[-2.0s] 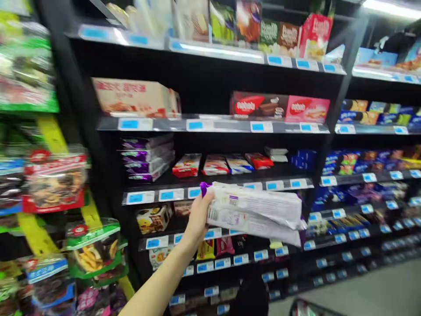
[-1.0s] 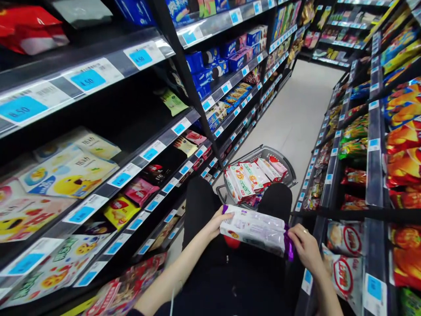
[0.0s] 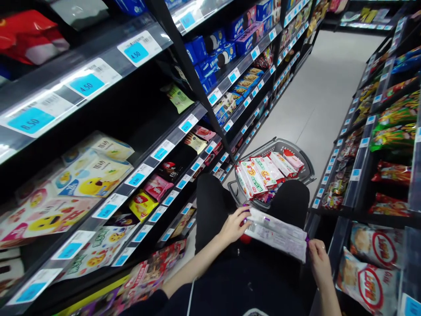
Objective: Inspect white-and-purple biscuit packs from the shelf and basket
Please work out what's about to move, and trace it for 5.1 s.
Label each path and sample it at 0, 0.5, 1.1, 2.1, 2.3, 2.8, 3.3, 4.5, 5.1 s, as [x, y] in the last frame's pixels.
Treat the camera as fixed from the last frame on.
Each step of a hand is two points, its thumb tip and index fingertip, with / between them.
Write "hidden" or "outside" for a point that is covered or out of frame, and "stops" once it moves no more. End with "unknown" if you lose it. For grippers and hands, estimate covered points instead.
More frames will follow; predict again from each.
white-and-purple biscuit pack: [276, 233] [291, 240] [286, 239] [291, 239] [290, 239] [289, 235] [285, 237] [284, 242] [274, 240]
left hand: [250, 223]/[253, 217] [259, 224]/[257, 216] [260, 224]/[261, 226] [263, 234]/[264, 230] [258, 229]/[260, 226] [257, 228]/[260, 223] [256, 222]/[257, 224] [259, 223]/[251, 218] [236, 197]/[254, 204]
right hand: [310, 242]/[307, 245] [326, 242]/[322, 244] [274, 236]/[265, 229] [271, 227]/[272, 230] [272, 230]/[271, 231] [269, 228]/[269, 232] [268, 228]/[270, 232] [309, 237]/[314, 237] [300, 278]/[308, 254]

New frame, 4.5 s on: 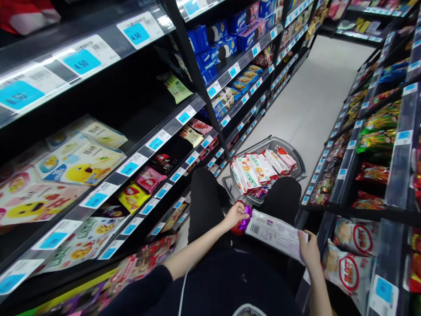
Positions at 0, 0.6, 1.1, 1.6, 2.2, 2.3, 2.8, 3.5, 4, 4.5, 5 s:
white-and-purple biscuit pack: [275, 234] [267, 230] [260, 219] [263, 219] [263, 221] [266, 226] [265, 240] [265, 216] [264, 237] [257, 221] [255, 219]
left hand: [251, 216]/[244, 212] [231, 190]/[248, 198] [216, 204]/[236, 180] [228, 209]/[234, 195] [222, 216]/[232, 188] [218, 226]/[232, 194] [210, 230]/[219, 227] [231, 200]/[234, 188] [217, 181]/[233, 185] [215, 208]/[221, 176] [212, 182]/[227, 184]
right hand: [298, 229]/[302, 230] [289, 262]/[298, 240] [297, 220]/[297, 207] [296, 219]/[293, 207] [294, 231]/[294, 210] [298, 246]/[299, 222] [319, 264]/[315, 255] [302, 221]/[299, 209] [307, 253]/[308, 242] [311, 223]/[297, 200] [279, 238]/[273, 234]

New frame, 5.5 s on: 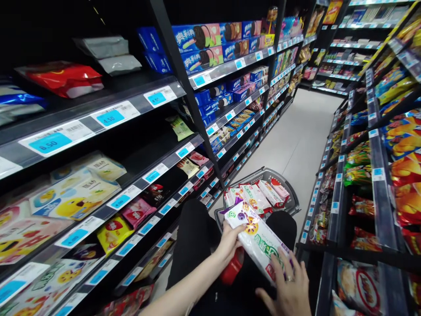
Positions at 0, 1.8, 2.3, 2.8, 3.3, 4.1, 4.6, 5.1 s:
white-and-purple biscuit pack: [259, 241] hidden hidden hidden hidden [268, 198] stops
white-and-purple biscuit pack: hidden hidden hidden hidden [170, 218] [197, 266] [199, 253] [196, 251]

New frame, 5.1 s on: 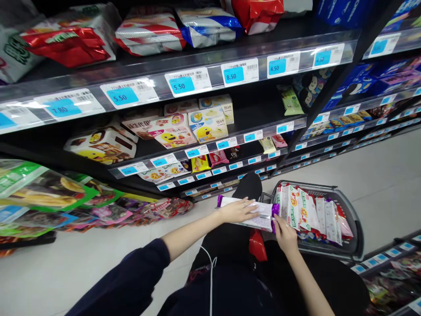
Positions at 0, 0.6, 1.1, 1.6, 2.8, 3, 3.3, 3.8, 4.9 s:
white-and-purple biscuit pack: [248, 213] [252, 214] [251, 214] [250, 215] [251, 213] [253, 214] [251, 213] [251, 213] [306, 248]
left hand: [248, 215]/[258, 216] [267, 220]/[273, 222] [274, 214]/[272, 212] [274, 223]/[270, 213] [234, 204]/[236, 205] [237, 201]/[236, 204] [233, 204]/[230, 204] [235, 199]/[229, 201] [249, 202]/[250, 196]
right hand: [275, 223]/[271, 216] [282, 225]/[280, 221] [284, 220]/[281, 222] [282, 221]/[278, 226] [281, 213]/[278, 218] [280, 210]/[278, 217] [278, 211]/[276, 218] [278, 211]/[277, 218] [390, 303]/[399, 292]

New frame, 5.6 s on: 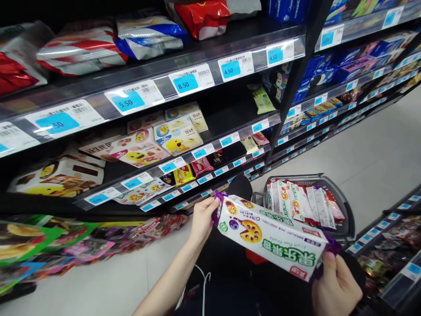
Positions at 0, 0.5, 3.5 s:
white-and-purple biscuit pack: [273, 235] [302, 233] [302, 233]
left hand: [223, 200]/[224, 205] [231, 206]/[254, 213] [260, 189]/[260, 192]
right hand: [322, 252]/[320, 257] [367, 225]/[361, 227] [356, 251]/[335, 238]

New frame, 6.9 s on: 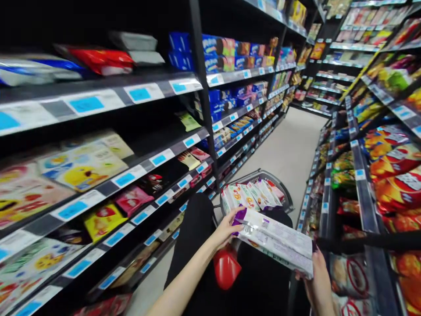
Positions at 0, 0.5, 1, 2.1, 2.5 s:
white-and-purple biscuit pack: [273, 241] [262, 244] [259, 239] [259, 234] [261, 232]
left hand: [245, 226]/[245, 207] [232, 231]/[235, 228] [229, 227]/[230, 232] [235, 221]/[233, 226] [254, 238]/[256, 226]
right hand: [310, 250]/[307, 242] [296, 261]/[295, 251] [293, 248]/[290, 245] [288, 231]/[288, 235] [290, 236]/[285, 231]

